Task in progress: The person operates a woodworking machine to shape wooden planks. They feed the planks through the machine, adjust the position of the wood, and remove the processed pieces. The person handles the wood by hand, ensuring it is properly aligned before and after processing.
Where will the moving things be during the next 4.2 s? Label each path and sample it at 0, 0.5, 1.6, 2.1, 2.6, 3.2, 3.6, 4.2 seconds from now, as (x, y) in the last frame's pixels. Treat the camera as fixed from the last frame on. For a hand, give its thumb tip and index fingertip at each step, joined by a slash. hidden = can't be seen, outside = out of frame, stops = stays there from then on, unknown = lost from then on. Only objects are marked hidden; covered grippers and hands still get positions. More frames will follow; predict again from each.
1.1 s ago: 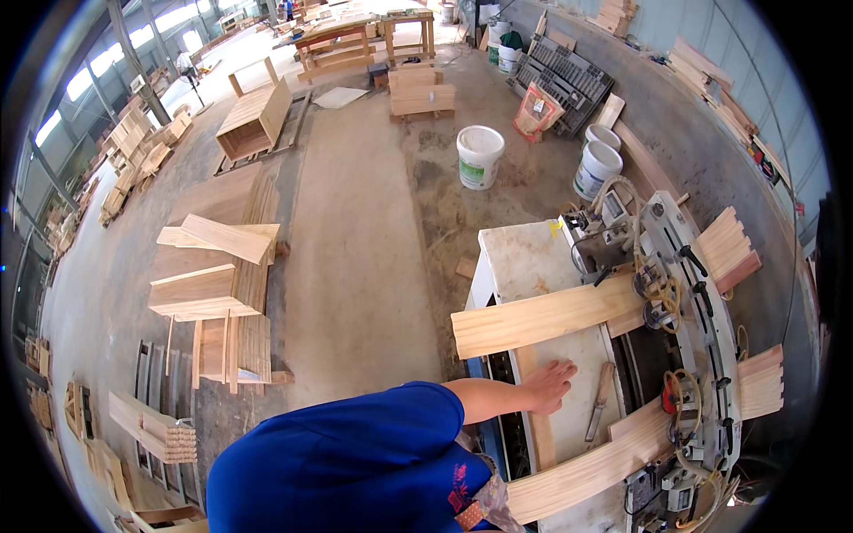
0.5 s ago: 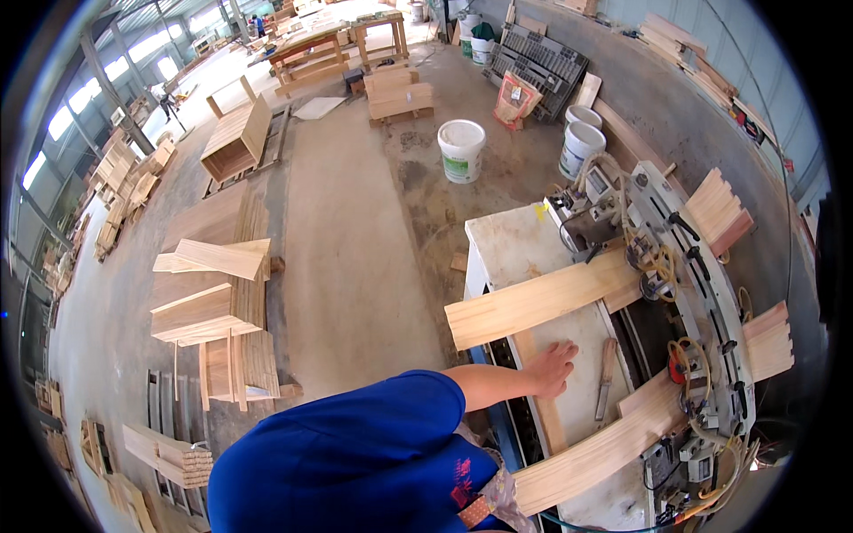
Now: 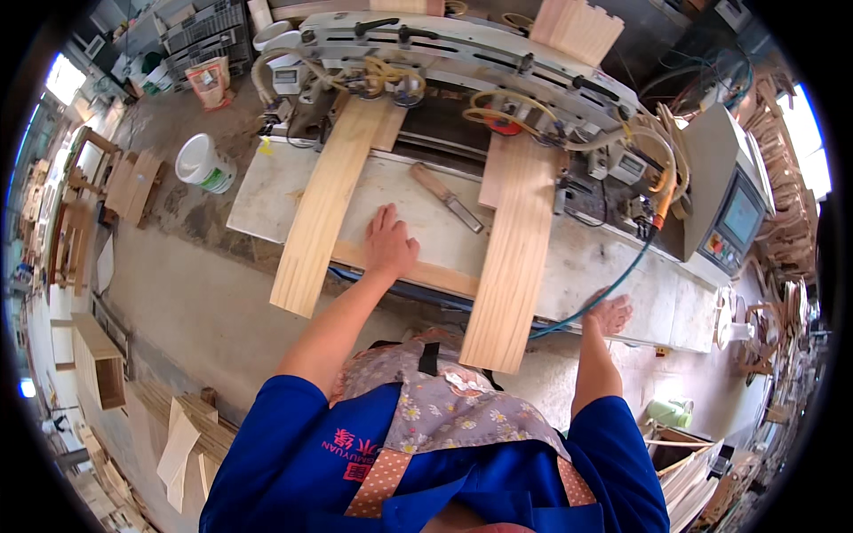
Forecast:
left hand: (412, 240)/(402, 229) (409, 242)/(400, 236) (397, 241)/(388, 240) (389, 239)/(380, 239) (394, 236)/(384, 237) (389, 230)/(376, 228) (390, 225)/(377, 222) (398, 208)/(386, 203)
right hand: (608, 292)/(627, 297) (607, 297)/(626, 302) (600, 290)/(622, 300) (597, 292)/(620, 302) (597, 290)/(621, 300) (599, 288)/(621, 299) (598, 286)/(619, 294) (409, 445)/(412, 439)

